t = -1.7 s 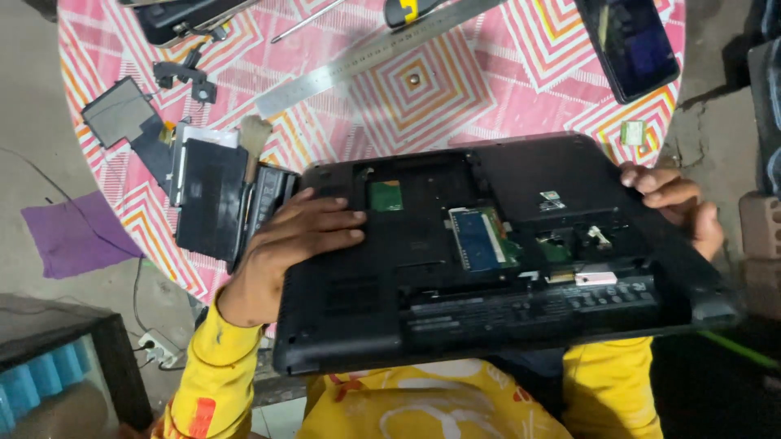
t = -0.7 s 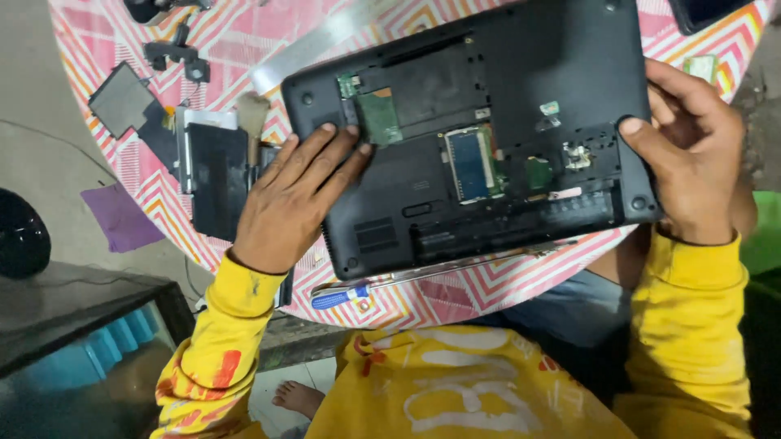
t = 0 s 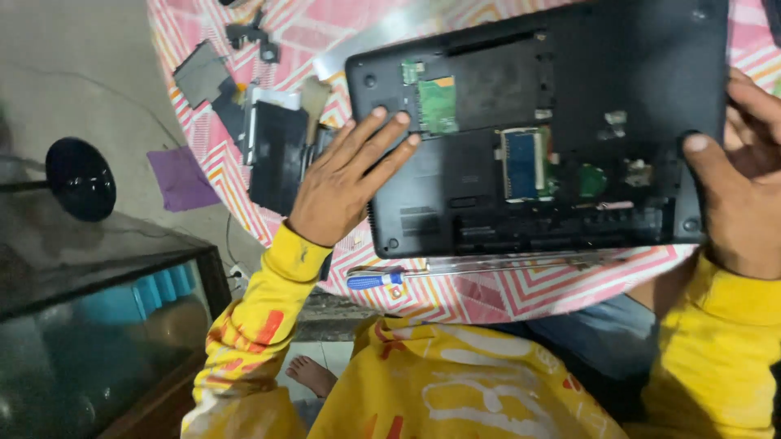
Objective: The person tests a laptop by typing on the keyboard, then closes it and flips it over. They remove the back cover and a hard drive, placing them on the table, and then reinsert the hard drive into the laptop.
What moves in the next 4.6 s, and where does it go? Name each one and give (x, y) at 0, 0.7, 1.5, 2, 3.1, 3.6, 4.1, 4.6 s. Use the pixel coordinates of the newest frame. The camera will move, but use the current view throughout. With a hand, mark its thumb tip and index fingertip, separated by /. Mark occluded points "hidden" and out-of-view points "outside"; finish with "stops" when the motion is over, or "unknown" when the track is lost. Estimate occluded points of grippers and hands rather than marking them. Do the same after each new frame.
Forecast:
small black speaker with wires: (250, 37) (252, 57) (358, 5) (392, 89) (535, 220) (505, 271) (482, 275) (437, 274)
left hand: (343, 162)/(416, 139) (254, 78)/(219, 60) (341, 24)/(338, 2) (416, 77)/(413, 65) (474, 232)/(484, 187) (511, 263)/(512, 280) (475, 264)/(481, 273) (454, 271)/(444, 268)
right hand: (691, 136)/(738, 89) (641, 89)/(623, 57) (735, 133)/(722, 105) (728, 137)/(722, 113) unknown

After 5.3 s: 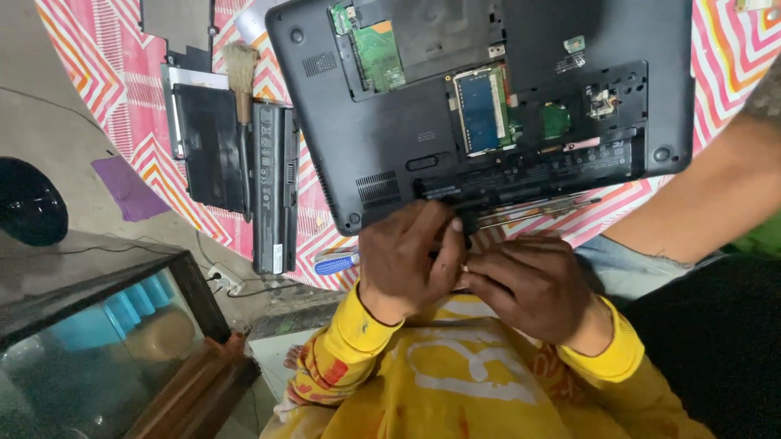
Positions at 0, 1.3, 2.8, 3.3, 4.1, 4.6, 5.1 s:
small black speaker with wires: (456, 232) (476, 269) (474, 223) (504, 240) (543, 201) (528, 200) (526, 202)
hard drive in metal caddy: (195, 104) (195, 104) (195, 104) (195, 104) (200, 109) (195, 105) (141, 102)
black rectangular cover panel: (211, 146) (211, 146) (211, 146) (211, 146) (211, 141) (205, 142) (180, 124)
left hand: (458, 228)/(450, 235) (440, 278)/(467, 264) (449, 284)/(477, 243) (483, 281)/(509, 270) (178, 163)/(151, 140) (136, 134)/(128, 150) (124, 135)/(94, 100)
right hand: (459, 271)/(469, 274) (492, 253)/(490, 256) (491, 246)/(505, 240) (538, 242)/(503, 228) (547, 207)/(562, 188) (532, 205)/(542, 183) (529, 206)/(541, 182)

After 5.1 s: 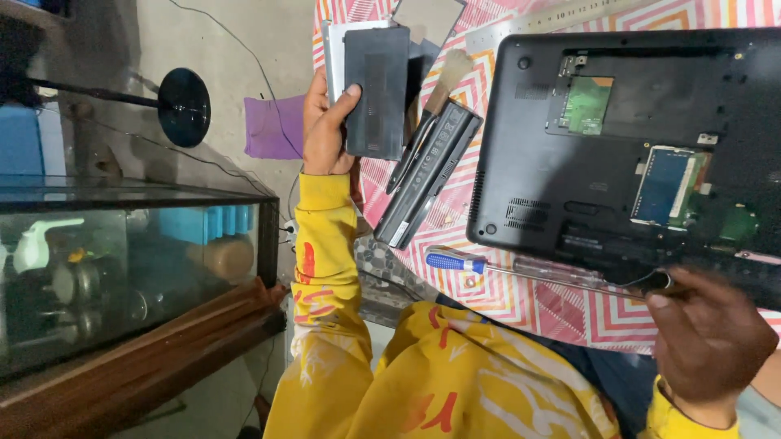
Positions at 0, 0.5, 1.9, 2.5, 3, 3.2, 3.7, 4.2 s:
small black speaker with wires: (655, 282) (650, 281) (648, 282) (697, 122) (728, 100) (742, 90) (758, 130) (728, 147)
hard drive in metal caddy: (358, 67) (312, 96) (404, 86) (631, 87) (637, 99) (633, 98) (647, 97) (654, 100)
black rectangular cover panel: (376, 94) (336, 133) (391, 134) (428, 114) stops
left hand: (354, 86)/(345, 54) (322, 99)/(334, 67) (383, 95)/(380, 96) (568, 98)/(583, 94) (588, 148)/(604, 103) (583, 140)/(602, 93) (608, 122)/(623, 90) (595, 130)/(634, 81)
right hand: (658, 288)/(681, 270) (654, 292)/(673, 273) (649, 289)/(670, 271) (672, 125)/(673, 97) (644, 128)/(670, 96) (640, 133)/(682, 74) (694, 124)/(702, 121) (690, 126)/(699, 100)

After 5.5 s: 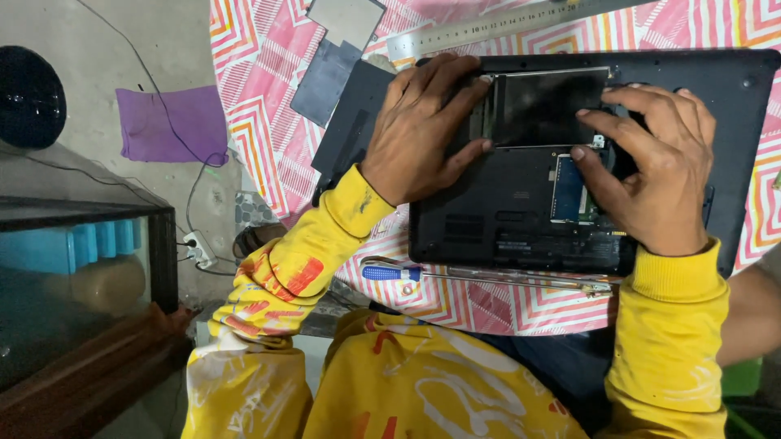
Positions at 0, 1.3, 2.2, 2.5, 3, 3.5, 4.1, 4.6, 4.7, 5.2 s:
small black speaker with wires: (620, 156) hidden (603, 139) (675, 226) (607, 265) (608, 267) (604, 265) hidden hidden hidden
hard drive in metal caddy: (547, 107) (509, 126) (443, 129) (560, 107) (568, 108) (585, 102) (563, 103) (550, 97) (540, 100) (531, 107)
left hand: (487, 144)/(487, 83) (512, 149)/(494, 56) (462, 170)/(437, 56) (507, 157)/(606, 79) (567, 142)/(606, 90) (569, 146)/(591, 66) (543, 132)/(570, 87) (518, 137)/(556, 75) (521, 131)/(550, 77) (472, 85)/(499, 44)
right hand: (576, 141)/(585, 119) (496, 225)/(499, 219) (577, 136)/(582, 110) (669, 198)/(672, 189) (633, 230)/(621, 228) (634, 231)/(621, 229) (610, 234)/(613, 225) (518, 186)/(536, 131) (516, 183)/(534, 134) (520, 173)/(533, 132)

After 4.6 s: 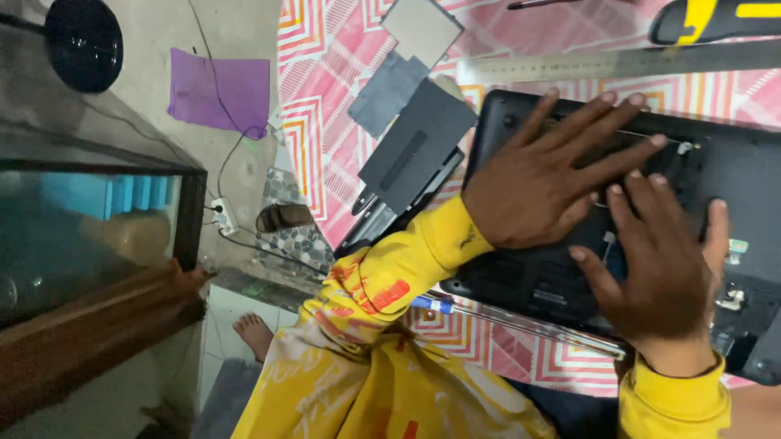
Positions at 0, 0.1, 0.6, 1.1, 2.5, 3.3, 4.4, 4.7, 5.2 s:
small black speaker with wires: hidden hidden hidden (672, 252) (751, 202) (607, 52) stops
hard drive in metal caddy: (637, 165) (625, 166) (615, 172) (635, 177) (638, 146) (600, 168) (629, 196) (629, 197) (633, 201)
stepped grey and black cover panel: (404, 63) (404, 63) (404, 63) (404, 63) (404, 63) (404, 63) (442, 54) (439, 52) (340, 29)
left hand: (590, 197)/(651, 144) (595, 192)/(644, 145) (552, 134)/(596, 102) (575, 146)/(606, 128) (562, 143)/(571, 134) (556, 152)/(561, 135) (432, 9)/(431, 1) outside outside
right hand: (579, 248)/(611, 195) (576, 242)/(607, 196) (586, 237)/(610, 197) (679, 244)/(684, 214) outside (615, 268)/(638, 181) (649, 214)/(655, 188) (651, 214)/(658, 189) (651, 214)/(660, 194)

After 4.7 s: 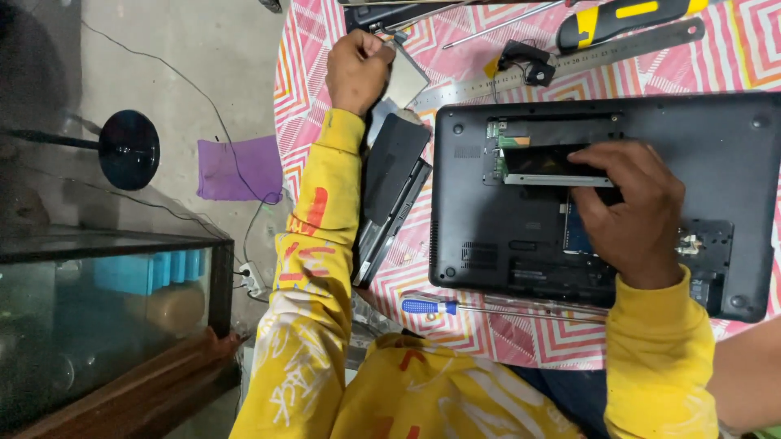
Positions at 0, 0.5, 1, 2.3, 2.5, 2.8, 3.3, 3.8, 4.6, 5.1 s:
hard drive in metal caddy: (558, 166) (561, 168) (559, 166) (608, 152) (578, 154) (582, 148) (576, 147) (568, 150) (599, 152) (602, 154)
stepped grey and black cover panel: (397, 91) (318, 89) (323, 139) (350, 117) stops
small black cable connector: (399, 35) (399, 35) (391, 67) (477, 163) (488, 171) (498, 173) (503, 166) (502, 154) hidden hidden
left hand: (387, 48)/(380, 55) (290, 48)/(291, 34) (395, 76)/(381, 75) (502, 161)/(514, 144) (509, 170)/(522, 149) (522, 177)/(518, 168) (517, 178)/(528, 156) (497, 173)/(521, 158) (590, 175)/(593, 122) (592, 169)/(612, 131)
right hand: (579, 176)/(577, 154) (579, 176)/(578, 157) (586, 174)/(579, 155) (661, 178)/(637, 139) (596, 193)/(582, 156) (596, 182)/(580, 159) (590, 180)/(588, 161) (593, 179)/(586, 166) (775, 179)/(752, 167) outside/(760, 195)

